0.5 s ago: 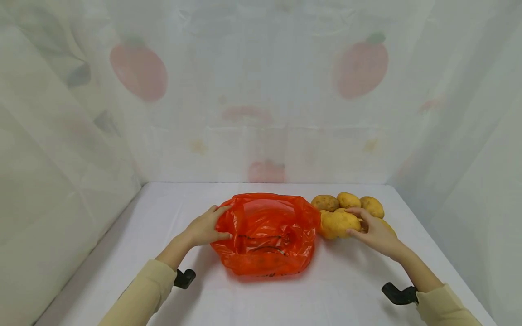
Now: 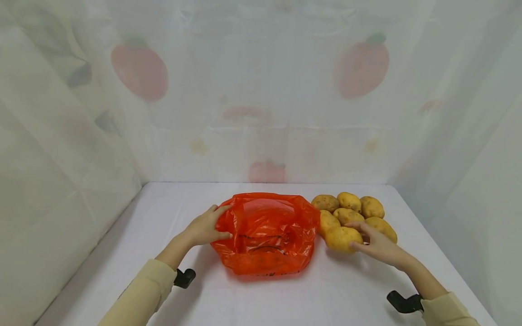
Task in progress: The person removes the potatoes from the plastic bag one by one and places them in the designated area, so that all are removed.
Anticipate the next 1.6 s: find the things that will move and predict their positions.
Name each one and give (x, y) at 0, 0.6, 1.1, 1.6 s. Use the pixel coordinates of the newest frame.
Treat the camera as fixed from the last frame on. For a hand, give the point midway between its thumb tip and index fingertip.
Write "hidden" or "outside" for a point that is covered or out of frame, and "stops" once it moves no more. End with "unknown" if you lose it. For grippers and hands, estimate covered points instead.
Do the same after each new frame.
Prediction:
yellow potato: (344, 239) (345, 250) stops

